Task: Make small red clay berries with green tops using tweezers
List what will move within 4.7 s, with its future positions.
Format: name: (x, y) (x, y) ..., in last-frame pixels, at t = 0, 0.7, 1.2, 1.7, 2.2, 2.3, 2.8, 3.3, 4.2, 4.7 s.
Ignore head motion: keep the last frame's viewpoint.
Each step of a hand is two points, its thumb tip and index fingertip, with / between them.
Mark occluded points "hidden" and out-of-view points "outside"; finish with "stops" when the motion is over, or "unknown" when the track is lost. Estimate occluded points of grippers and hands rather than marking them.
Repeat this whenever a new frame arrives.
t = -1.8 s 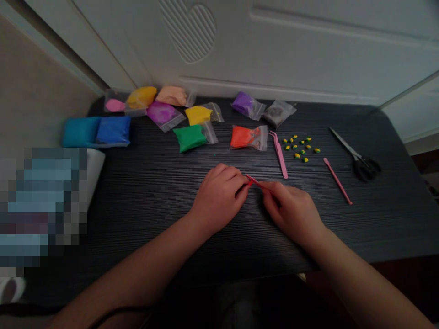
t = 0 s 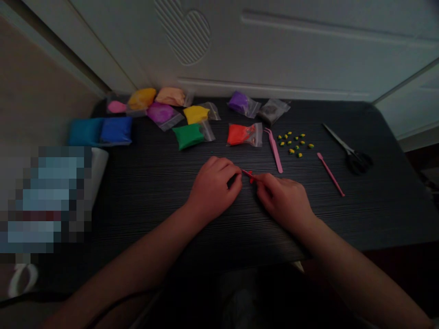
pink plastic clay knife: (257, 179) (254, 179) (256, 173) (296, 169) (305, 175) (307, 177) (314, 186) stops
small red clay piece: (251, 181) (251, 181) (252, 182) (252, 182) (252, 182) (252, 182) (251, 179) (257, 156) (259, 168) (262, 165)
small red clay piece: (249, 173) (245, 172) (236, 164) (234, 161) (239, 162) (237, 163) (234, 161) (230, 158) (230, 163) (231, 163)
left hand: (241, 176)/(242, 175) (247, 178)/(250, 172) (240, 169)/(239, 162) (239, 167)/(235, 163) (240, 167)/(240, 161) (240, 167)/(240, 164) (235, 164)/(236, 161) (231, 162)/(233, 157) stops
right hand: (261, 187)/(255, 180) (259, 189)/(252, 180) (264, 185)/(258, 177) (299, 182)/(298, 172) (306, 186)/(305, 177) (293, 187)/(291, 177) (254, 180)/(253, 180) (260, 161)/(255, 157) (261, 172)/(261, 169) (265, 170)/(263, 165)

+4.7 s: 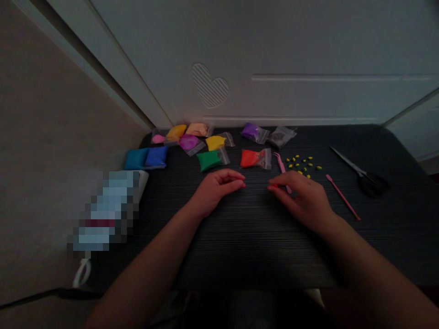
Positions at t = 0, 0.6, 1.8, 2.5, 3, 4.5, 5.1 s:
small red clay piece: (244, 184) (242, 186) (241, 185) (243, 185) (246, 185) (248, 190) (253, 192)
left hand: (243, 184)/(243, 179) (245, 188)/(241, 184) (242, 180)/(242, 183) (244, 185)/(242, 182) (245, 185)/(246, 180) (250, 195)/(250, 187) (251, 191)/(257, 171)
right hand: (273, 191)/(271, 187) (273, 190)/(269, 185) (273, 188)/(270, 187) (268, 193)/(273, 190) (267, 186)/(267, 182) (266, 191)/(262, 182) (261, 200)/(254, 192)

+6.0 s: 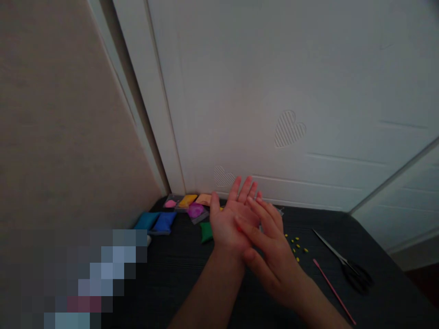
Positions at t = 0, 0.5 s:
small red clay piece: (239, 226) (250, 230)
left hand: (217, 192)/(240, 178) (229, 191)/(250, 176)
right hand: (241, 256)/(233, 221) (314, 220)/(279, 180)

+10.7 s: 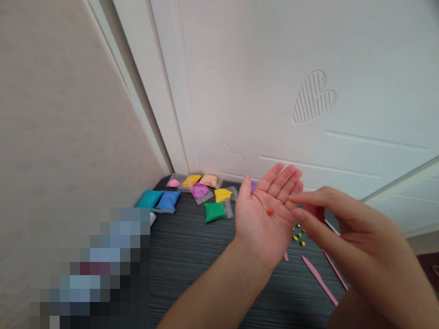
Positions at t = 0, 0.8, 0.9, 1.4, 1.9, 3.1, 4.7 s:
small red clay piece: hidden (263, 249) (263, 249) (261, 245) (260, 242) (285, 234) hidden
small red clay piece: (270, 211) (278, 214) (268, 223) (248, 246) (250, 246) (250, 246) hidden
left hand: (249, 176)/(282, 165) (224, 166)/(259, 155) (201, 162)/(234, 150) (166, 160)/(193, 144) (166, 162)/(190, 141) (213, 167)/(237, 156) (224, 176)/(256, 145)
right hand: (297, 218)/(291, 204) (280, 221)/(273, 212) (273, 231)/(266, 223) (251, 250)/(248, 246) (262, 248)/(259, 240) (283, 237)/(286, 242) unknown

